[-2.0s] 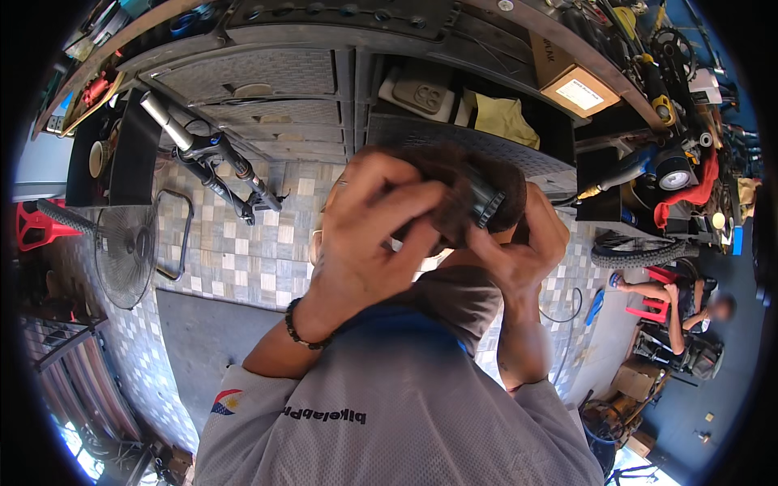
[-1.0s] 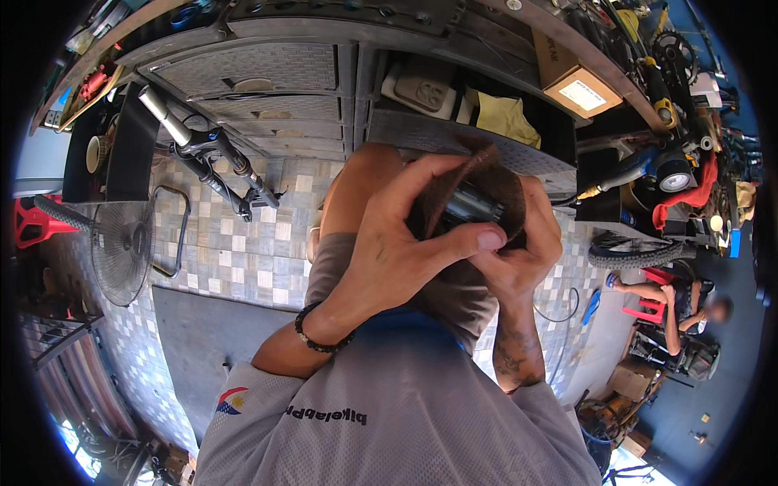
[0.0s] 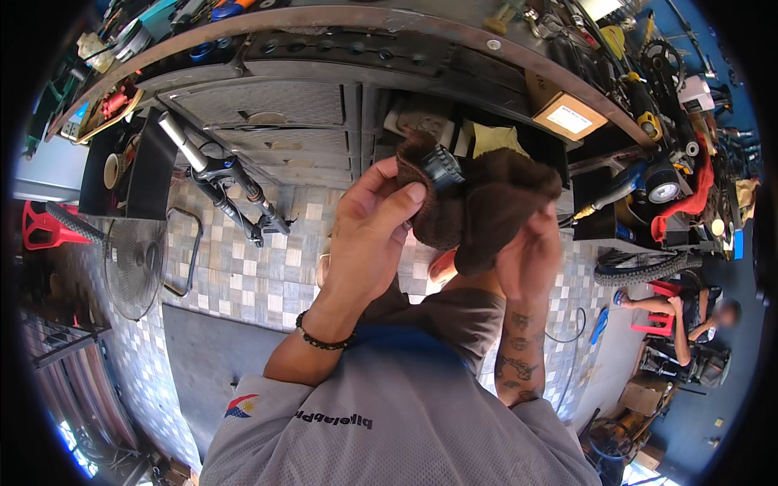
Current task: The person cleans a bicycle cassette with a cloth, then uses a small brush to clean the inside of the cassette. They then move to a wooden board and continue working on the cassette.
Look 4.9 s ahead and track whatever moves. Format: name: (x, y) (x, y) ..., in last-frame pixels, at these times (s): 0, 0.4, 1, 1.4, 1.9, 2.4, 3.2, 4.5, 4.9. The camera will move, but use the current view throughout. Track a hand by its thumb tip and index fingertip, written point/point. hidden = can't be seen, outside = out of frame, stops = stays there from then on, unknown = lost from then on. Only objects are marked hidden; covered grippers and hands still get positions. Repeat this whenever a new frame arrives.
brown cloth: (474, 207) (469, 208) (458, 200) (450, 220) (451, 213) (410, 181) (416, 199) (428, 192) (425, 203)
black splined freehub body: (441, 168) (440, 167) (437, 165) (443, 173) (440, 157) (493, 176) (480, 184) hidden hidden
left hand: (414, 188)/(414, 155) (454, 216)/(436, 182) (435, 199)/(401, 173) (444, 208)/(426, 174) (408, 171)/(418, 163) (301, 167)/(335, 140) (344, 196)/(365, 172) (433, 202)/(429, 180) (435, 211)/(426, 185)
right hand: (538, 217)/(527, 178) (465, 189)/(479, 168) (495, 193)/(506, 177) (470, 178)/(473, 168) (477, 183)/(482, 148) (507, 184)/(510, 149) (503, 183)/(490, 146) (461, 192)/(465, 165) (453, 206)/(470, 176)

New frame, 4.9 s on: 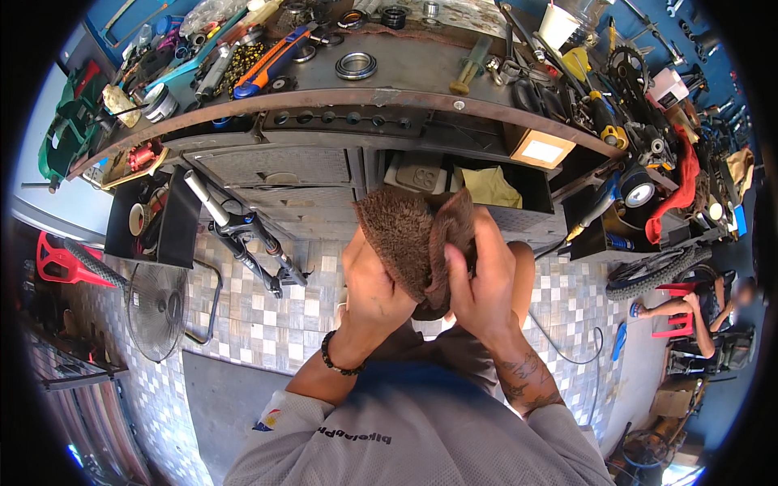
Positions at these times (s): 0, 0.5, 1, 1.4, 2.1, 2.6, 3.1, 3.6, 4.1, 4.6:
brown cloth: (419, 243) (417, 249) (409, 249) (410, 253) (419, 251) (411, 255) (407, 254) (395, 239) (386, 242) (408, 265)
black splined freehub body: hidden (435, 215) (432, 220) (429, 225) (444, 222) (436, 233) (433, 230) (411, 208) (404, 217) (230, 156)
left hand: (429, 249)/(419, 229) (433, 255)/(419, 227) (423, 257)/(413, 230) (426, 265)/(414, 235) (433, 262)/(417, 229) (409, 264)/(408, 245) (411, 260)/(408, 241) (411, 260)/(400, 237) (368, 248)/(364, 223) (233, 226)/(257, 189)
right hand: (441, 243)/(451, 217) (442, 236)/(447, 212) (423, 252)/(444, 209) (429, 247)/(444, 222) (444, 252)/(451, 220) (447, 262)/(451, 212) (433, 255)/(447, 203) (438, 269)/(426, 241) (492, 236)/(492, 217) (563, 232)/(517, 208)

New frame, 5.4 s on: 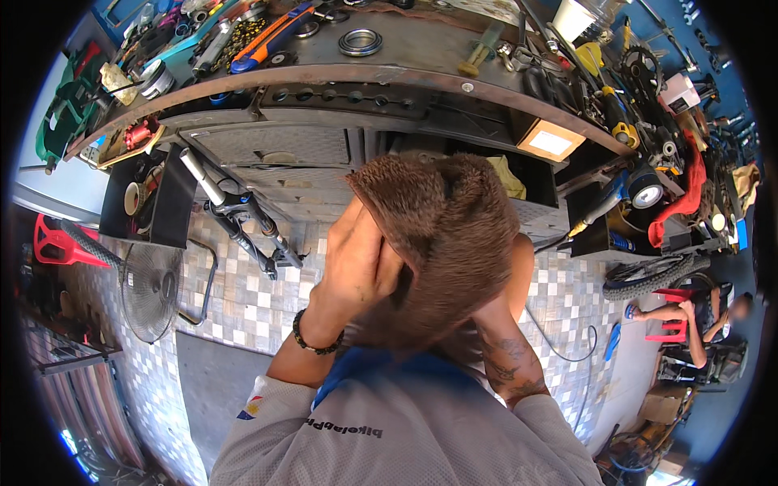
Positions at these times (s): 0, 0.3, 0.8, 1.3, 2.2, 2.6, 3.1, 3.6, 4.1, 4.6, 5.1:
brown cloth: (444, 243) (445, 252) (431, 254) (448, 252) (447, 258) (434, 255) (455, 254) (466, 241) (463, 248) (474, 241) (474, 240)
black splined freehub body: hidden hidden (453, 211) (446, 222) (433, 241) (459, 222) (459, 228) (458, 236) (479, 236) (479, 228) (479, 214)
left hand: (403, 226)/(408, 199) (407, 243)/(412, 220) (386, 232)/(383, 199) (419, 234)/(424, 219) (402, 224)/(414, 209) (396, 215)/(396, 186) (422, 227)/(432, 216) (414, 234)/(423, 199) (409, 243)/(416, 199) (415, 234)/(408, 186) (432, 238)/(426, 194)
right hand: (419, 269)/(430, 210) (462, 272)/(459, 225) (468, 265)/(470, 223) (437, 285)/(458, 223) (468, 256)/(470, 226) (462, 253)/(474, 216) (450, 284)/(473, 233) (452, 278)/(486, 233) (447, 276)/(476, 227) (462, 271)/(507, 220) (455, 270)/(488, 226)

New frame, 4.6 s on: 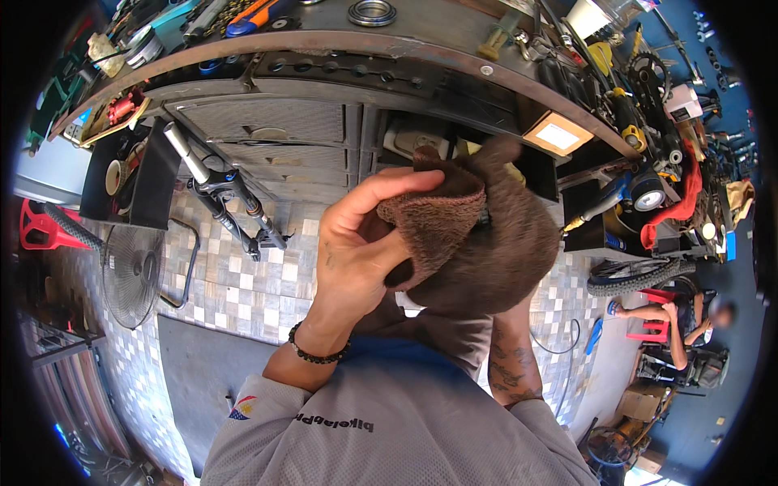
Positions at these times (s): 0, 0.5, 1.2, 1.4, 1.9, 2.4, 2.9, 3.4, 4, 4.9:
brown cloth: (477, 231) (477, 230) (473, 223) (473, 224) (468, 229) (480, 227) (472, 245) (474, 251) (461, 242) (475, 242)
black splined freehub body: (483, 217) (483, 203) (454, 190) (450, 189) (446, 201) (434, 181) (435, 215) (434, 219) (388, 194) (436, 214)
left hand: (420, 221)/(415, 170) (436, 226)/(434, 179) (435, 234)/(417, 194) (438, 240)/(420, 198) (447, 249)/(424, 208) (431, 238)/(387, 167) (458, 276)/(439, 187) (457, 272)/(446, 194) (392, 259)/(374, 151) (430, 278)/(425, 196)
right hand: (458, 261)/(508, 211) (453, 259)/(488, 215) (451, 255)/(489, 210) (443, 257)/(479, 207) (439, 264)/(471, 216) (449, 260)/(483, 217) (439, 265)/(471, 216) (453, 275)/(484, 223) (470, 266)/(499, 215) (462, 277)/(480, 229)

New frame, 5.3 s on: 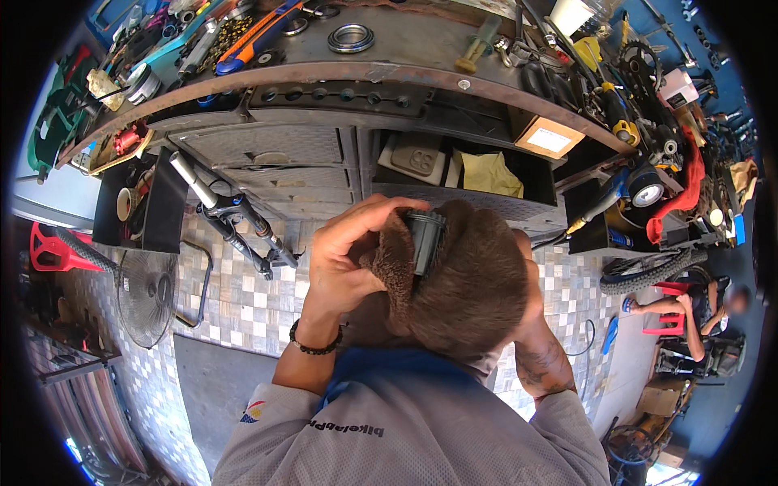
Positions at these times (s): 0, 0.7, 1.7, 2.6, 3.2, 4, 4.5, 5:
brown cloth: (452, 273) (454, 263) (463, 267) (465, 253) (461, 256) (435, 267) (453, 250) (444, 253)
black splined freehub body: (425, 241) (422, 240) (430, 227) (428, 223) (430, 257) (406, 211) (423, 261) (430, 248)
left hand: (416, 281)/(409, 203) (411, 292)/(406, 200) (419, 254)/(413, 204) (414, 269)/(414, 202) (408, 294)/(418, 210) (390, 241)/(374, 180) (414, 274)/(412, 208) (391, 249)/(404, 201)
right hand: (452, 314)/(470, 261) (447, 303)/(464, 258) (460, 284)/(482, 246) (457, 285)/(470, 237) (463, 290)/(471, 246) (427, 291)/(444, 256) (449, 251)/(467, 221) (446, 257)/(474, 225)

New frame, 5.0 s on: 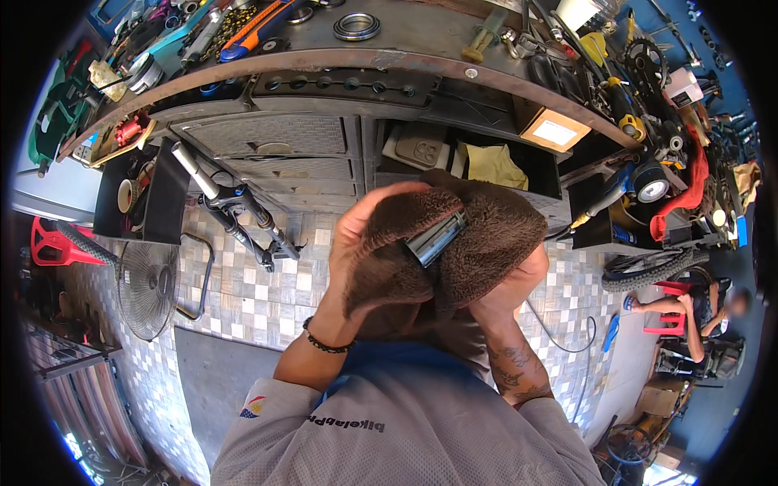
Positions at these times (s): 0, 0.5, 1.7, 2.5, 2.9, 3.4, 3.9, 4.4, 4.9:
brown cloth: (450, 243) (462, 247) (461, 265) (461, 256) (464, 256) (464, 255) (449, 257) (444, 248) (466, 268)
black splined freehub body: (435, 238) (437, 221) (451, 234) (443, 234) (447, 239) (453, 253) (456, 258) (462, 248) hidden
left hand: (396, 238)/(409, 190) (435, 249)/(441, 187) (432, 271)/(441, 203) (425, 245)/(434, 181) (413, 251)/(429, 195) (417, 245)/(434, 213) (395, 223)/(415, 189) (390, 215)/(402, 178) (468, 254)/(452, 239)
right hand: (451, 247)/(480, 215) (449, 238)/(482, 207) (476, 285)/(476, 228) (448, 268)/(461, 248) (455, 266)/(462, 245) (465, 287)/(490, 229) (465, 259)/(485, 210) (477, 252)/(484, 209) (473, 262)/(474, 226)

